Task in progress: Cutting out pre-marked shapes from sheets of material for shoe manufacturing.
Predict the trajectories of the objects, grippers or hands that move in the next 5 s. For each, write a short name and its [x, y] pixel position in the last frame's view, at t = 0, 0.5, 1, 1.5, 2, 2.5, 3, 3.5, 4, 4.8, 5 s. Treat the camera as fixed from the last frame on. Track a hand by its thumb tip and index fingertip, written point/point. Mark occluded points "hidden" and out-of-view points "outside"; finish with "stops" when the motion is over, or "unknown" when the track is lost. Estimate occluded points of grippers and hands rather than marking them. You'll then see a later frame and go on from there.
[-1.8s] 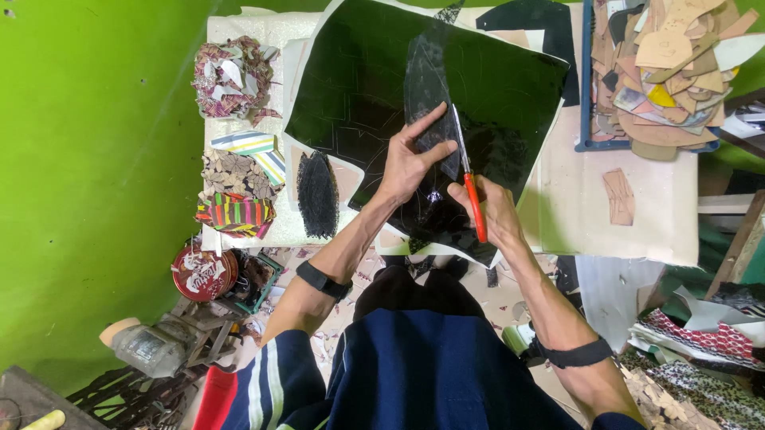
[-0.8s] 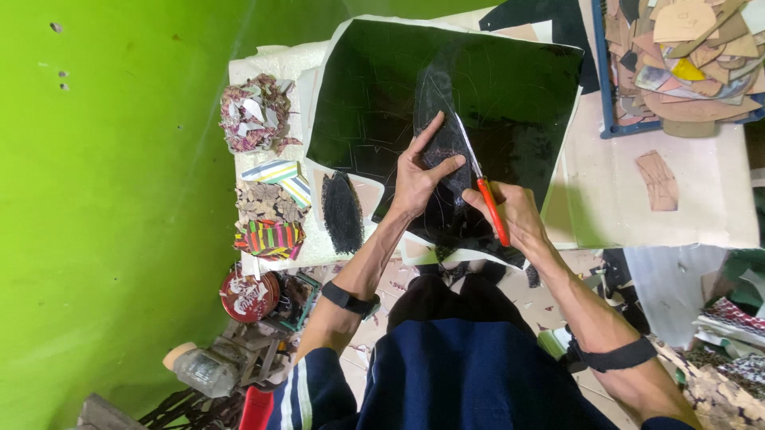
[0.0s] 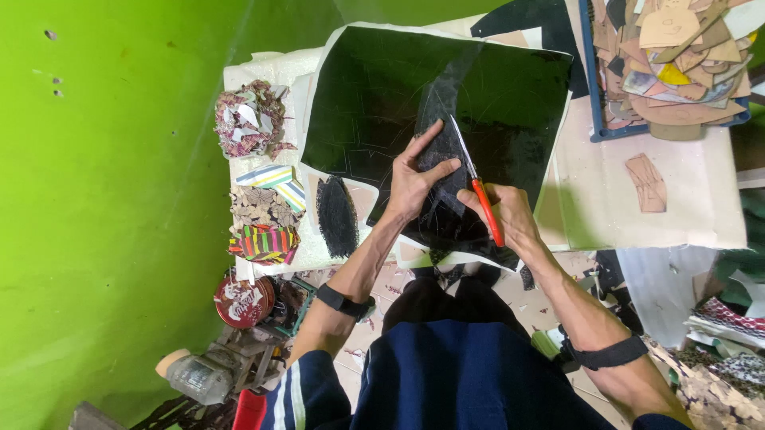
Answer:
scissors with red and yellow handles: [476, 182] [471, 188] [472, 189] [473, 189] [478, 185] [481, 188] [507, 202] [488, 196] [465, 197] stops
single leaf-shaped black mesh piece: [440, 143] [439, 173] [441, 181] [444, 181] [453, 189] [456, 200] [434, 186] [391, 146] [387, 125] stops
left hand: [458, 166]/[444, 121] [453, 169]/[444, 127] [449, 166]/[447, 133] [450, 164]/[440, 124] [462, 180]/[457, 132] [463, 188]/[461, 140] [408, 165]/[398, 141] [403, 153]/[392, 132] [434, 148]/[420, 115] [435, 159]/[420, 118] [432, 159]/[419, 117]
right hand: [461, 194]/[481, 215] [459, 195]/[472, 215] [460, 198]/[472, 216] [458, 199]/[473, 218] [462, 194]/[478, 213] [467, 197]/[483, 214] [493, 206]/[510, 236] [472, 210]/[498, 227] [450, 207]/[461, 216] [447, 211]/[466, 222] [446, 214]/[468, 229]

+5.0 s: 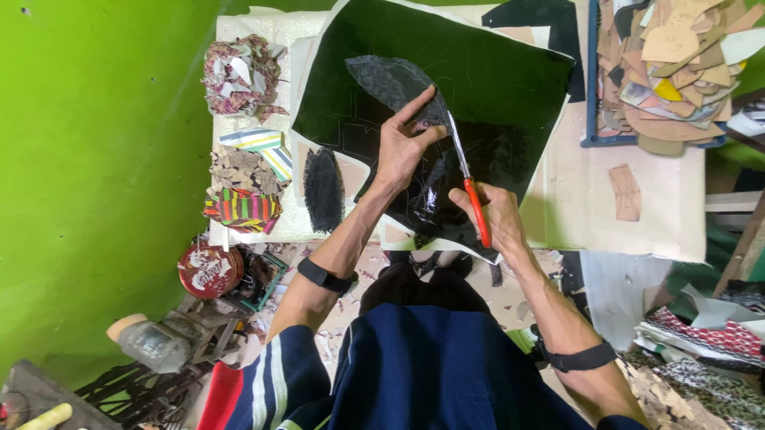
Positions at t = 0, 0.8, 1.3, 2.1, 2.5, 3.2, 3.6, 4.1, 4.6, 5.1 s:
scissors with red and yellow handles: [469, 180] [467, 183] [469, 177] [473, 176] [471, 176] [473, 180] [468, 181] [473, 178] [475, 176] [484, 178]
single leaf-shaped black mesh piece: [398, 87] [409, 91] [419, 101] [425, 104] [433, 116] [430, 124] [427, 129] [432, 131] [439, 142] [442, 139]
left hand: [443, 133]/[434, 87] [449, 135]/[441, 97] [454, 141]/[446, 105] [454, 144]/[447, 105] [456, 149]/[450, 112] [441, 133]/[436, 100] [448, 136]/[441, 102] [453, 142]/[445, 102] [459, 140]/[449, 98] [458, 138]/[448, 97]
right hand: [450, 192]/[469, 211] [449, 194]/[468, 214] [451, 188]/[468, 205] [453, 188]/[473, 208] [452, 186]/[467, 205] [455, 192]/[471, 212] [451, 194]/[468, 212] [457, 191]/[473, 210] [458, 188]/[476, 208] [467, 194]/[493, 212]

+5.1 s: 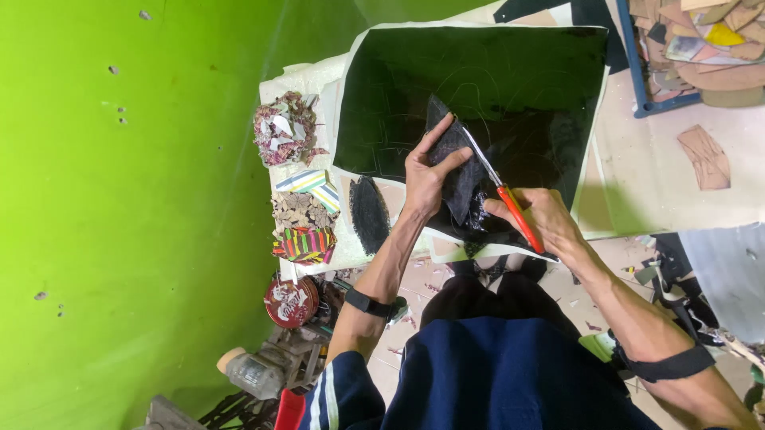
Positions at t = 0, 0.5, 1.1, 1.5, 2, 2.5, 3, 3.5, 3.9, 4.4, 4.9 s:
scissors with red and yellow handles: [502, 189] [500, 187] [501, 188] [503, 183] [504, 186] [505, 189] [499, 207] [472, 217] [475, 206] [543, 178] [556, 165]
single leaf-shaped black mesh piece: [452, 159] [463, 164] [463, 164] [467, 167] [472, 174] [470, 185] [460, 210] [435, 220] [396, 214] [330, 220] [337, 204]
stack of leaf-shaped black mesh pieces: [368, 215] [368, 215] [368, 215] [368, 215] [368, 215] [368, 215] [368, 215] [368, 215] [368, 215] [368, 215] [340, 215]
small black mesh offcut: hidden hidden hidden hidden hidden hidden [472, 160] [472, 160] [472, 160] [472, 160] [420, 155]
left hand: [466, 155]/[451, 118] [475, 155]/[459, 117] [470, 151]/[456, 117] [478, 156]/[465, 121] [483, 166]/[473, 127] [483, 175]/[474, 133] [475, 206]/[468, 164] [447, 220]/[441, 179] [406, 216]/[395, 177] [332, 226]/[309, 202] [351, 217]/[311, 204]
right hand: [486, 207]/[519, 222] [484, 203]/[512, 217] [486, 203]/[512, 219] [488, 201]/[516, 214] [490, 199]/[510, 218] [489, 202]/[509, 223] [481, 218]/[502, 240] [454, 226]/[474, 246] [451, 213]/[474, 233] [528, 195]/[548, 176] [452, 181]/[479, 147]

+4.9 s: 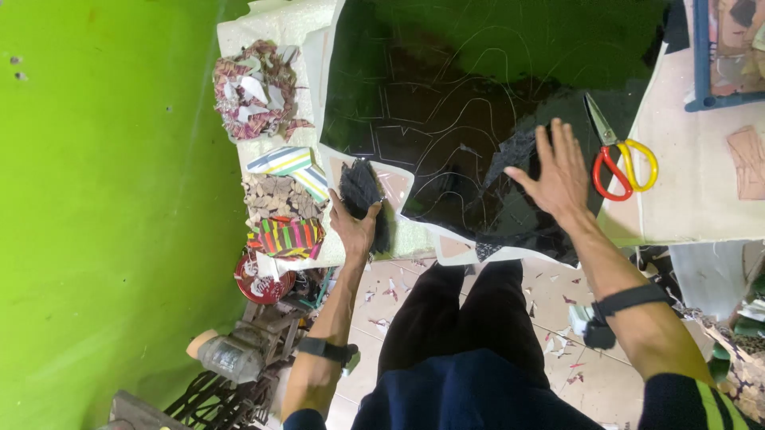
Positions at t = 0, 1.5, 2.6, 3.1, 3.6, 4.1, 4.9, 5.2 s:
stack of leaf-shaped black mesh pieces: [365, 203] [514, 215] [487, 147] [489, 120] [499, 122] [490, 122] [450, 157] [469, 177]
matte black fabric panel: [677, 29] [677, 29] [677, 29] [677, 29] outside outside [513, 115] [511, 139]
left hand: [379, 207]/[328, 191] [527, 202]/[526, 198] [485, 121]/[483, 115] [484, 97]/[455, 112] [494, 101]/[480, 107] [486, 101]/[474, 100] [438, 139]/[449, 135] [463, 156]/[468, 154]
right hand: [509, 169]/[543, 127] [529, 243]/[556, 195] outside outside outside outside [589, 72]/[633, 18] [715, 161]/[755, 158]

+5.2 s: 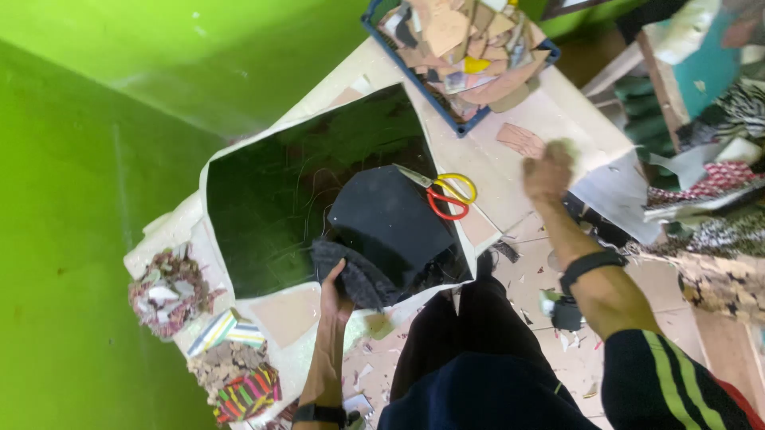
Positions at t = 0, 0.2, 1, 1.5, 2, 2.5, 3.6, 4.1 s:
stack of leaf-shaped black mesh pieces: [354, 276] [375, 269] [377, 264] [363, 260] [461, 168] [469, 149] [513, 175] [523, 169]
small tan cardboard pattern: [521, 141] [521, 141] [522, 105] [505, 117] [505, 125] hidden [455, 127] [455, 127]
left hand: [341, 264]/[347, 258] [366, 249]/[373, 244] [388, 241]/[384, 237] [393, 240]/[387, 237] [475, 131]/[479, 135] [493, 102]/[504, 109] [440, 184]/[417, 183] [398, 225]/[368, 215]
right hand: [525, 161]/[546, 147] [551, 175]/[580, 153] [515, 112]/[516, 109] [499, 125]/[504, 125] [507, 138]/[517, 135] [499, 143]/[499, 146] [526, 166]/[520, 152] [540, 167]/[540, 148]

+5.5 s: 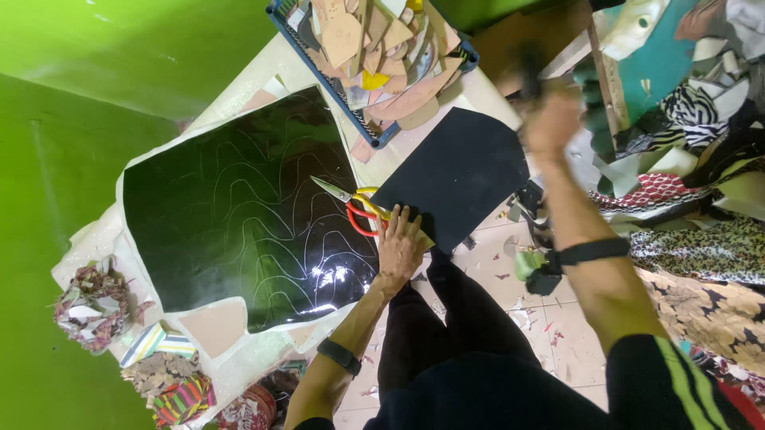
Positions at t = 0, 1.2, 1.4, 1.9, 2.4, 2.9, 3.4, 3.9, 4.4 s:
scissors with red and yellow handles: [357, 204] [357, 204] [343, 240] [346, 247] [350, 274] [407, 235] [402, 236] [402, 236] hidden
stack of leaf-shaped black mesh pieces: [530, 74] [446, 174] stops
large glossy black sheet with traced outlines: [249, 213] [249, 213] [249, 213] [265, 247] [251, 236] [247, 231] [246, 223] [218, 285] [290, 397]
matte black fabric panel: [454, 176] [430, 181] stops
left hand: [422, 243]/[418, 218] [370, 276]/[348, 255] [308, 322]/[285, 314] [244, 363]/[229, 359] [228, 337]/[228, 335] [219, 340]/[217, 316] [184, 301]/[197, 294] [176, 407]/[177, 385] outside
right hand: [526, 110]/[540, 109] [390, 236]/[387, 221] [366, 260]/[360, 234] [359, 266]/[365, 254] [343, 294]/[364, 280] [405, 254]/[423, 233] [360, 255]/[379, 251] [367, 333]/[360, 314] outside

